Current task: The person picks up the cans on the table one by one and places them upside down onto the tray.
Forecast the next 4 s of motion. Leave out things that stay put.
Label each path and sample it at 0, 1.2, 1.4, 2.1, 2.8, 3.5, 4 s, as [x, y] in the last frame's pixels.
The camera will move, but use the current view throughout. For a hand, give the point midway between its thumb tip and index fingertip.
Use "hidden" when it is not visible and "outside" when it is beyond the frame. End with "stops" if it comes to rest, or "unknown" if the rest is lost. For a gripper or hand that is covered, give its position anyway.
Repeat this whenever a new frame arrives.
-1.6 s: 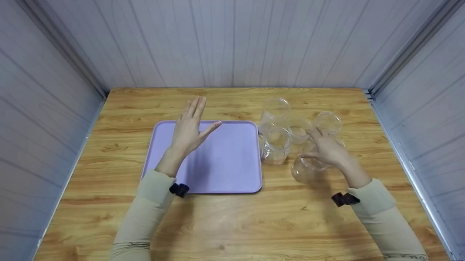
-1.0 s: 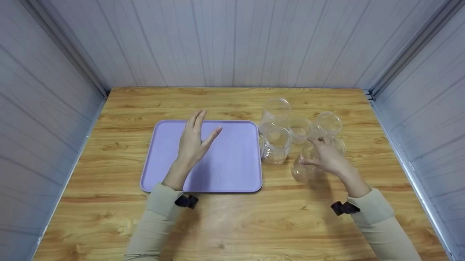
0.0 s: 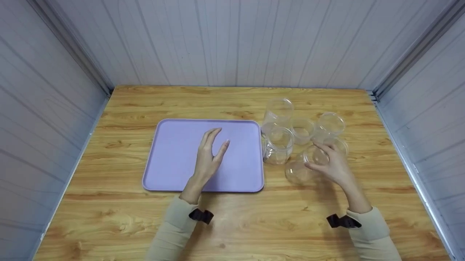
clear round plastic can: [307, 165] [277, 164] [273, 162] [264, 161] [263, 161] [255, 157] [244, 146]
left hand: [222, 133] [235, 148] [237, 151] [242, 154] [243, 153] [237, 148] [235, 137]
right hand: [307, 152] [293, 153] [290, 152] [284, 154] [282, 152] [279, 148] [275, 139]

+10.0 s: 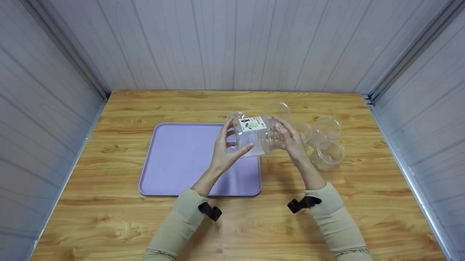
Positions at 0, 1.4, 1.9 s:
clear square can with label: [257, 135] [233, 150] [220, 150]
left hand: [239, 130] [227, 142] [217, 140]
right hand: [274, 121] [269, 115] [268, 112]

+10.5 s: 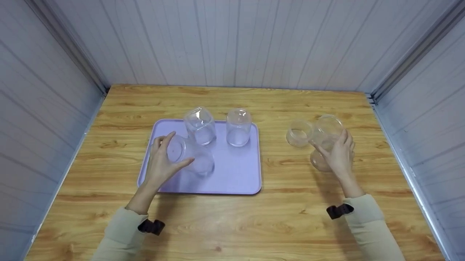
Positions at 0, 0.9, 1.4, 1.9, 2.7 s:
tall clear plastic can: [189, 155] [170, 143] [163, 134] [160, 127] [162, 122]
short wide clear plastic can: [328, 155] [328, 155] [328, 154] [325, 157] [307, 160]
left hand: [181, 144] [166, 132] [160, 120] [159, 112] [164, 108]
right hand: [327, 135] [328, 145] [327, 145] [324, 147] [308, 149]

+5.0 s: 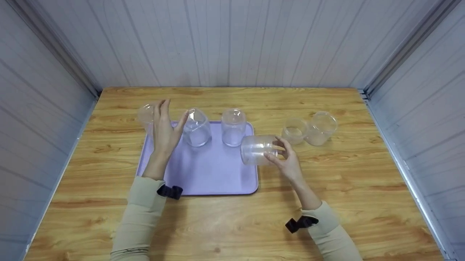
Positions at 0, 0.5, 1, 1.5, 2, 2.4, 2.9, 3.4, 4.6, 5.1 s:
short wide clear plastic can: [262, 150] [255, 148] [253, 146] [250, 144] [246, 145] [244, 147] [239, 149] [226, 153] [193, 163] [182, 164]
left hand: [177, 104] [198, 111] [213, 120] [227, 130] [232, 139] [233, 141] [229, 143] [221, 146] [191, 154] [182, 155]
right hand: [268, 144] [262, 142] [262, 139] [260, 138] [258, 137] [256, 139] [257, 136] [260, 134] [276, 128] [280, 129]

